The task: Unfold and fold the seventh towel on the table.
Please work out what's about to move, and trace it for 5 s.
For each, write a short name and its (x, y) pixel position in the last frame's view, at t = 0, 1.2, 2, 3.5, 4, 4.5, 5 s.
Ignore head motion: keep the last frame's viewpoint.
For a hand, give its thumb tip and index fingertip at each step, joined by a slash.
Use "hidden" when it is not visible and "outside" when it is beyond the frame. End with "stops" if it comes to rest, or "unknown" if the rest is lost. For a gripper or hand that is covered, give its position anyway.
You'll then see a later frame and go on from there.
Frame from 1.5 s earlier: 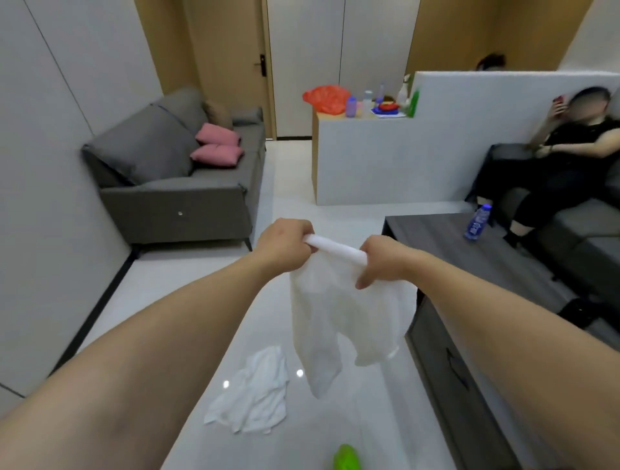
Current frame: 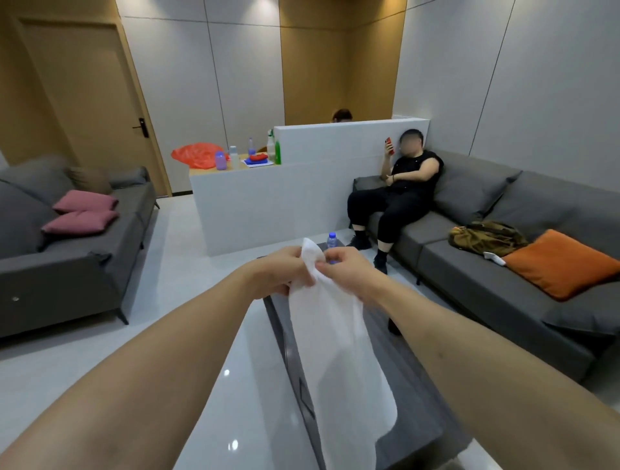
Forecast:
white towel: (339, 359) (372, 368) (355, 174) (363, 359) (356, 354) (353, 372) (351, 367)
left hand: (311, 280)/(329, 269) (354, 382)/(338, 375) (322, 124)/(320, 130) (315, 352)/(324, 353) (308, 322)/(309, 323) (305, 330)/(303, 331) (313, 343)/(304, 338)
right hand: (319, 264)/(317, 272) (423, 372)/(412, 370) (383, 132)/(390, 128) (407, 340)/(405, 343) (386, 318)/(387, 321) (375, 328)/(380, 332) (369, 340)/(372, 332)

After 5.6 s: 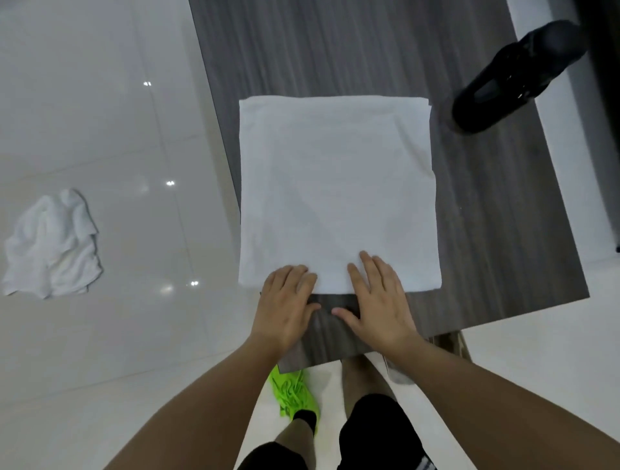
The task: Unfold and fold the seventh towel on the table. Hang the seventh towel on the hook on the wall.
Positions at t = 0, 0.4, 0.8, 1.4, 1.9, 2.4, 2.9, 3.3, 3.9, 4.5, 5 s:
white towel: (338, 194) (339, 220) (344, 230) hidden hidden hidden hidden hidden hidden hidden hidden
left hand: (314, 304)/(309, 279) (293, 301)/(304, 291) (281, 230)/(293, 221) unknown
right hand: (341, 303)/(356, 268) (372, 315)/(359, 292) (325, 276)/(341, 270) unknown

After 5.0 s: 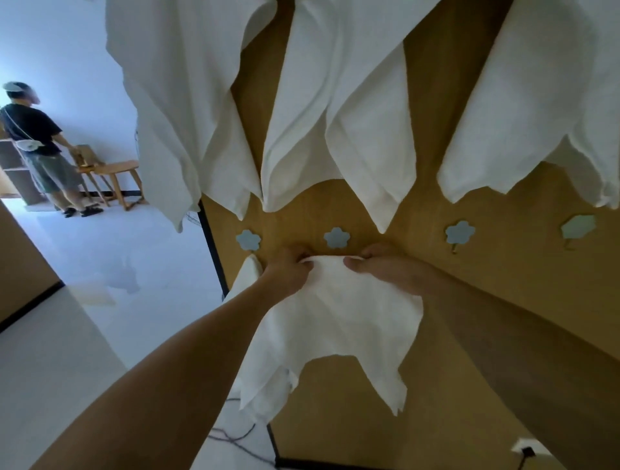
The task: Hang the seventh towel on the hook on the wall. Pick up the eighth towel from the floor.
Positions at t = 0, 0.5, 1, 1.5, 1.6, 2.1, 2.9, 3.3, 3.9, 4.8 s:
white towel: (334, 320) (336, 319) (332, 333) (332, 341) (334, 342) (335, 341) (314, 362) (301, 345) hidden hidden
left hand: (307, 257)/(312, 258) (325, 251)/(319, 264) (328, 261)/(332, 255) (331, 267)/(329, 258) (332, 264)/(331, 258) (330, 265)/(330, 257) (328, 286)/(328, 269) (484, 460)/(495, 420) unknown
right hand: (343, 258)/(352, 265) (348, 253)/(363, 271) (345, 258)/(347, 259) (344, 263)/(341, 269) (346, 263)/(342, 270) (347, 265)/(347, 273) (360, 305)/(375, 289) outside unknown

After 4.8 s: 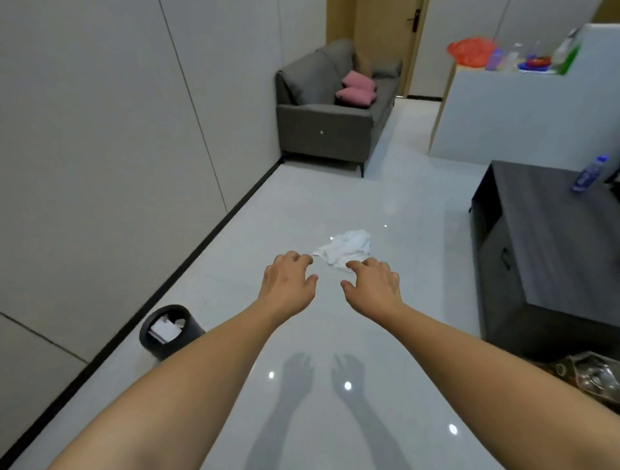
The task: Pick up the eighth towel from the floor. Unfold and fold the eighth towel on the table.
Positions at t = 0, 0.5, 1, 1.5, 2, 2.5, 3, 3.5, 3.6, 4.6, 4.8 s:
white towel: (345, 248) (345, 248) (345, 248) (345, 248) (345, 248) (345, 248) (352, 233) (350, 173) (351, 158) (390, 124) (394, 133)
left hand: (314, 271)/(307, 255) (332, 218)/(330, 211) (334, 187)/(331, 186) (329, 179)/(327, 180) (341, 205)/(338, 207) (348, 240)/(346, 242) (349, 227)/(347, 230) (345, 159)/(343, 161) (345, 144)/(343, 145) (379, 59)/(382, 59) (392, 89)/(394, 70)
right hand: (344, 279)/(349, 263) (362, 228)/(366, 224) (359, 197)/(363, 197) (350, 190)/(355, 193) (360, 213)/(362, 217) (358, 245)/(359, 247) (359, 229)/(361, 227) (356, 155)/(357, 154) (360, 138)/(360, 141) (411, 91)/(408, 96) (402, 74)/(400, 77)

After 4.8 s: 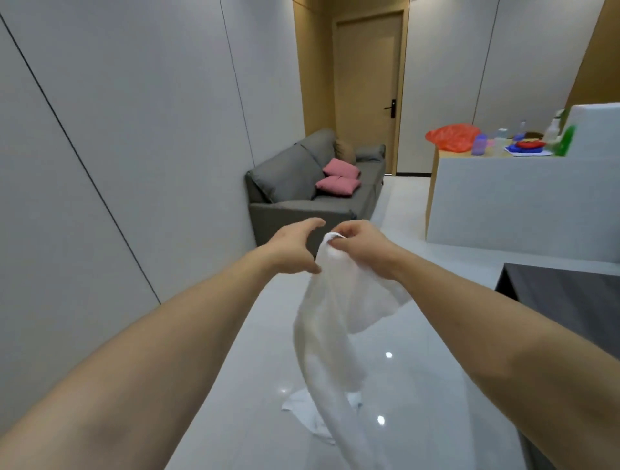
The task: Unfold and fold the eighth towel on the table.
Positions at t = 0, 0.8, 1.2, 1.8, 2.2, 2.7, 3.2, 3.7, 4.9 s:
white towel: (339, 320) outside outside outside outside outside outside outside outside
left hand: (318, 267)/(322, 229) outside outside outside outside outside outside outside outside
right hand: (331, 243)/(328, 248) outside outside outside outside outside outside outside outside

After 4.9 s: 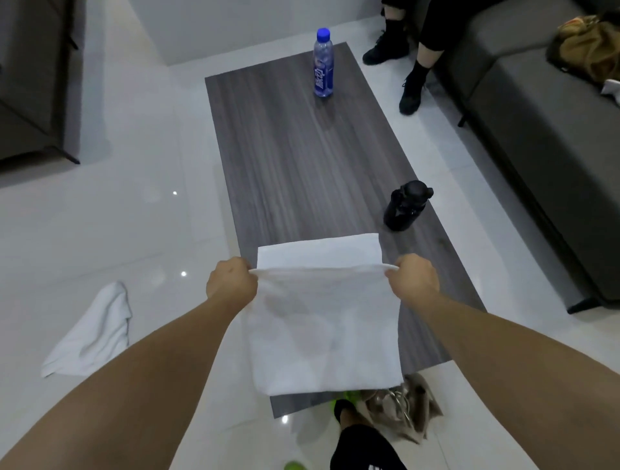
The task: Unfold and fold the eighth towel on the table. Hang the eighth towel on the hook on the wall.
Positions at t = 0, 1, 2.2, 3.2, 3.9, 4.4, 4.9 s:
white towel: (325, 320) (324, 297) (322, 349) hidden hidden hidden hidden
left hand: (247, 274)/(249, 272) (265, 243)/(258, 240) (303, 440)/(304, 425) unknown
right hand: (392, 271)/(398, 279) (371, 234)/(384, 231) (336, 426)/(328, 418) unknown

